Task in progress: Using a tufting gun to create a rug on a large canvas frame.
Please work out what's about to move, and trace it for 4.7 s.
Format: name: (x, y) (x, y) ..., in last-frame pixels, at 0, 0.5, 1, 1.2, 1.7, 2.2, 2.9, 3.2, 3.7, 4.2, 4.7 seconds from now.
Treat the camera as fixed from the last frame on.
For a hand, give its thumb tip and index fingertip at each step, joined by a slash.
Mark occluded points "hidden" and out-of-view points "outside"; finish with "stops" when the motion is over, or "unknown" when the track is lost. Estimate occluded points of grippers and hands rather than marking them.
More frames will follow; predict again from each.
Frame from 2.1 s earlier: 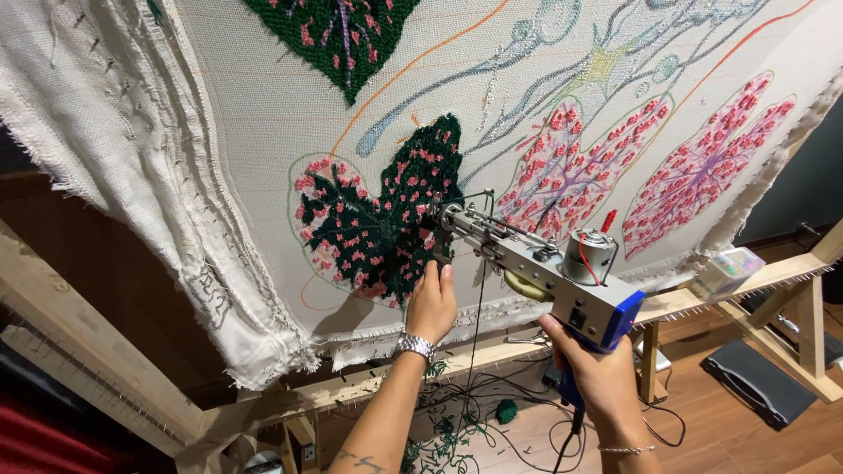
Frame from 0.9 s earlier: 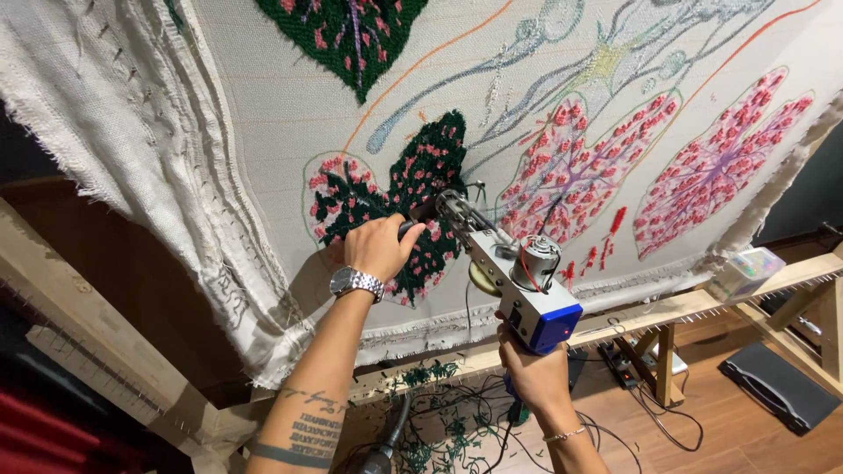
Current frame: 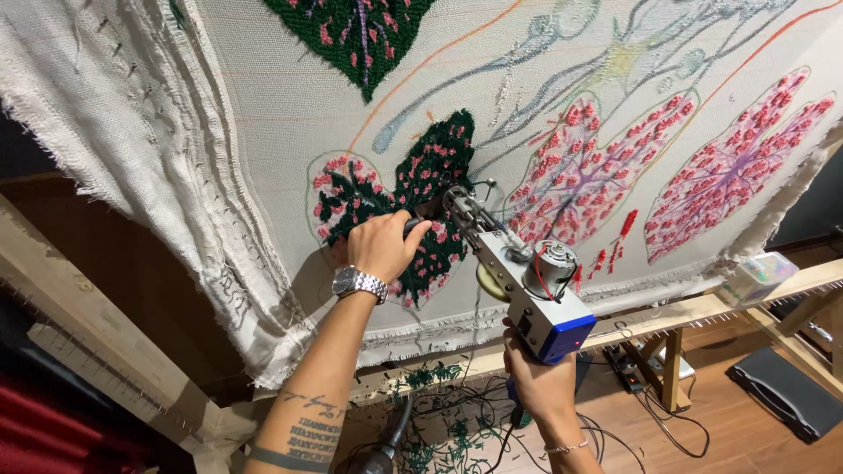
silver and blue tufting gun: (527, 284) (530, 276) (538, 273) (537, 273) (543, 277) (551, 272) (616, 307) (625, 313) (602, 306) (605, 309) (598, 300)
left hand: (427, 223)/(405, 229) (427, 218)/(404, 225) (433, 221)/(407, 227) (433, 222)/(407, 231) (436, 226)/(409, 236) (442, 222)/(415, 232) (465, 218)/(452, 226) (454, 196)/(447, 188) (449, 224)/(447, 212) (521, 284)/(515, 285) (519, 290)/(509, 293)
right hand: (507, 339)/(511, 327) (499, 321)/(493, 315) (507, 322)/(502, 315) (509, 323)/(502, 315) (517, 327)/(508, 319) (525, 321)/(518, 315) (599, 371)/(597, 360) (606, 376)/(604, 359) (596, 374)/(596, 356) (603, 375)/(595, 357) (598, 369)/(592, 352)

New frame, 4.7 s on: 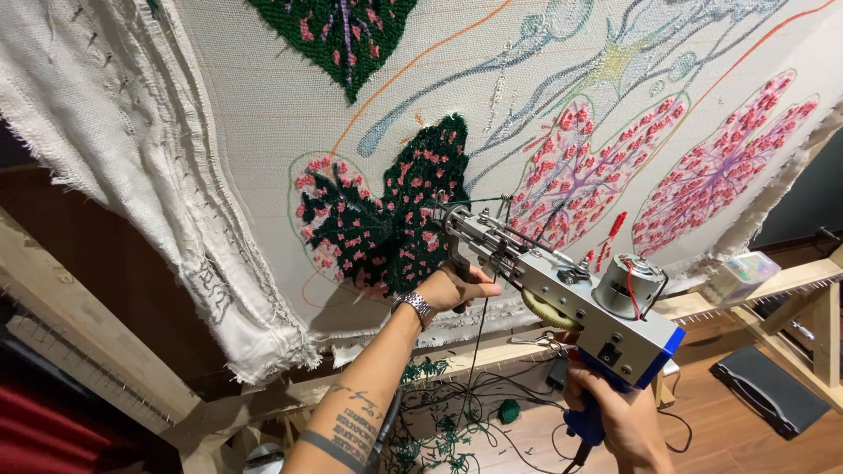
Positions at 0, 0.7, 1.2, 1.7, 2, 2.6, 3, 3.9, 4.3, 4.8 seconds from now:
silver and blue tufting gun: (577, 300) (561, 288) (527, 269) (531, 269) (554, 280) (611, 300) (602, 302) (572, 304) stops
left hand: (500, 290)/(491, 292) (497, 278)/(492, 277) (477, 253)/(473, 248) (475, 249)/(467, 239) (482, 265)/(484, 257) (496, 254)/(495, 250) (432, 196)/(426, 191) (440, 246)/(432, 236) (432, 197)/(427, 195) (440, 209)/(430, 200)
right hand: (575, 369)/(570, 352) (556, 346)/(551, 328) (516, 326)/(516, 311) (519, 320)/(517, 310) (556, 348)/(561, 330) (596, 361)/(590, 329) (595, 368)/(594, 341) (570, 368)/(577, 353) (574, 373)/(576, 355) (576, 373)/(576, 347)

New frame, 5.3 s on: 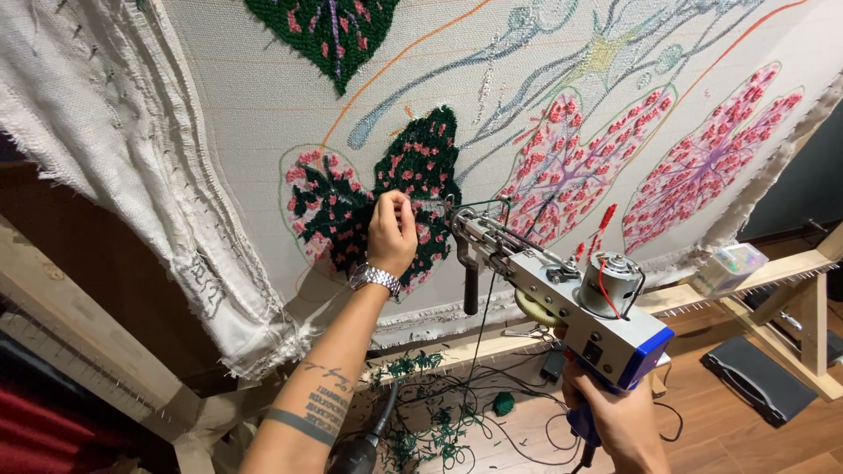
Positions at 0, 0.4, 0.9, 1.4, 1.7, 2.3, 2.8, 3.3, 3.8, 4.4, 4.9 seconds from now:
silver and blue tufting gun: (568, 298) (561, 301) (572, 298) (573, 292) (558, 282) (543, 272) (503, 260) (513, 263) (571, 284) (558, 278) (548, 270)
left hand: (407, 201)/(404, 201) (415, 218)/(418, 211) (486, 279)/(488, 283) (494, 281)/(492, 286) (483, 266)/(475, 267) (481, 262)/(465, 268) (460, 250)/(454, 242) (449, 241)/(447, 238) (486, 268)/(489, 267) (484, 280)/(483, 283) (486, 275)/(479, 272)
right hand: (566, 365)/(564, 340) (562, 369)/(560, 344) (573, 369)/(567, 349) (572, 365)/(566, 345) (555, 342)/(554, 322) (542, 331)/(545, 318) (506, 315)/(513, 296) (513, 319)/(513, 301) (573, 348)/(575, 334) (560, 339)/(561, 324) (548, 327)/(548, 310)

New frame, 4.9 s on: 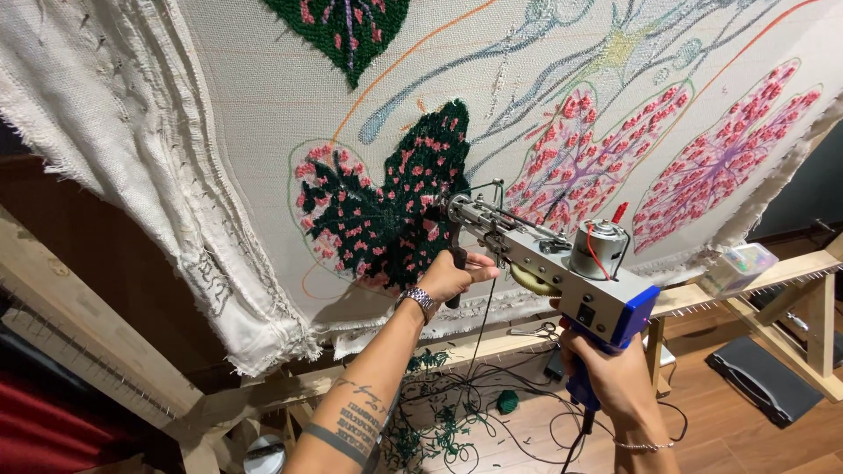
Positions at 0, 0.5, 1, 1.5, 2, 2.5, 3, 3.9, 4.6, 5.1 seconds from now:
silver and blue tufting gun: (564, 270) (527, 265) (532, 269) (589, 286) (587, 284) (581, 276) (563, 261) (564, 272) (589, 280) (581, 274)
left hand: (498, 274)/(490, 271) (479, 253)/(471, 251) (471, 250)/(473, 242) (508, 271)/(507, 273) (508, 277)/(506, 274) (506, 274)/(499, 285) (504, 263)/(492, 267) (498, 259)/(494, 254) (505, 280)/(499, 281) (499, 278)/(494, 282)
right hand: (565, 329)/(564, 311) (521, 324)/(523, 315) (524, 327)/(527, 316) (586, 355)/(582, 332) (587, 352)/(583, 324) (586, 346)/(584, 327) (567, 329)/(567, 316) (566, 337)/(566, 322) (591, 348)/(586, 331) (584, 343)/(580, 325)

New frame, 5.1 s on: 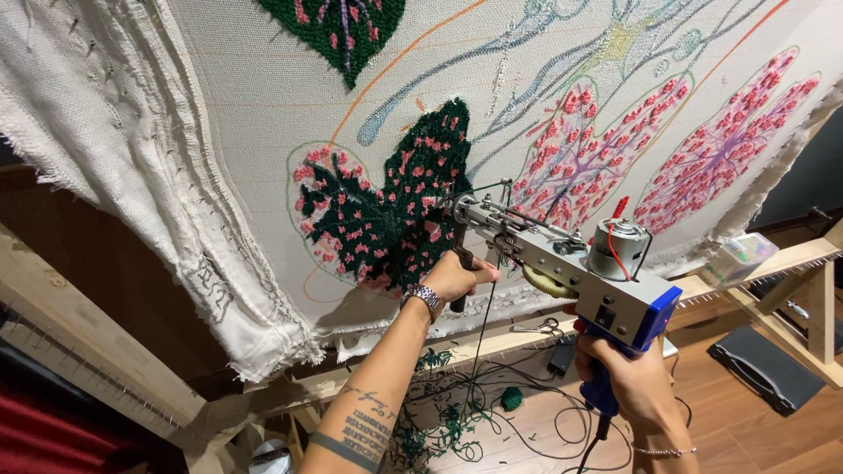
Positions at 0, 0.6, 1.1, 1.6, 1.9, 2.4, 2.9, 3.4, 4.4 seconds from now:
silver and blue tufting gun: (580, 269) (537, 259) (544, 261) (589, 277) (607, 279) (590, 273) (548, 257) (553, 264) (606, 277)
left hand: (498, 275)/(492, 279) (487, 250)/(472, 257) (482, 248)/(480, 247) (506, 258)/(505, 260) (515, 271)/(507, 271) (511, 272)/(506, 269) (496, 253)/(489, 251) (495, 250)/(484, 249) (512, 277)/(504, 276)
right hand: (584, 338)/(580, 320) (538, 321)/(539, 307) (538, 319)/(536, 308) (592, 346)/(587, 325) (607, 349)/(599, 325) (593, 342)/(582, 318) (554, 324)/(552, 309) (552, 326)/(552, 313) (608, 347)/(597, 325)

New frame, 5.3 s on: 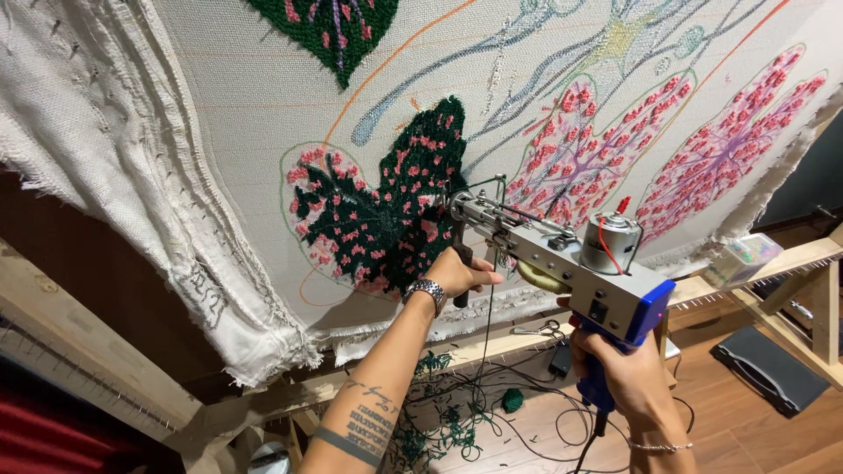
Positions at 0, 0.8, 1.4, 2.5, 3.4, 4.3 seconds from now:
silver and blue tufting gun: (574, 265) (570, 275) (564, 265) (564, 266) (592, 274) (544, 261)
left hand: (500, 280)/(490, 275) (503, 272)/(494, 268) (502, 267)/(491, 261) (492, 259)/(488, 250) (511, 281)/(503, 277) (492, 250)/(476, 254)
right hand: (580, 335)/(575, 319) (577, 345)/(574, 333) (567, 335)/(569, 325) (569, 337)/(565, 320) (601, 347)/(587, 321) (548, 327)/(544, 313)

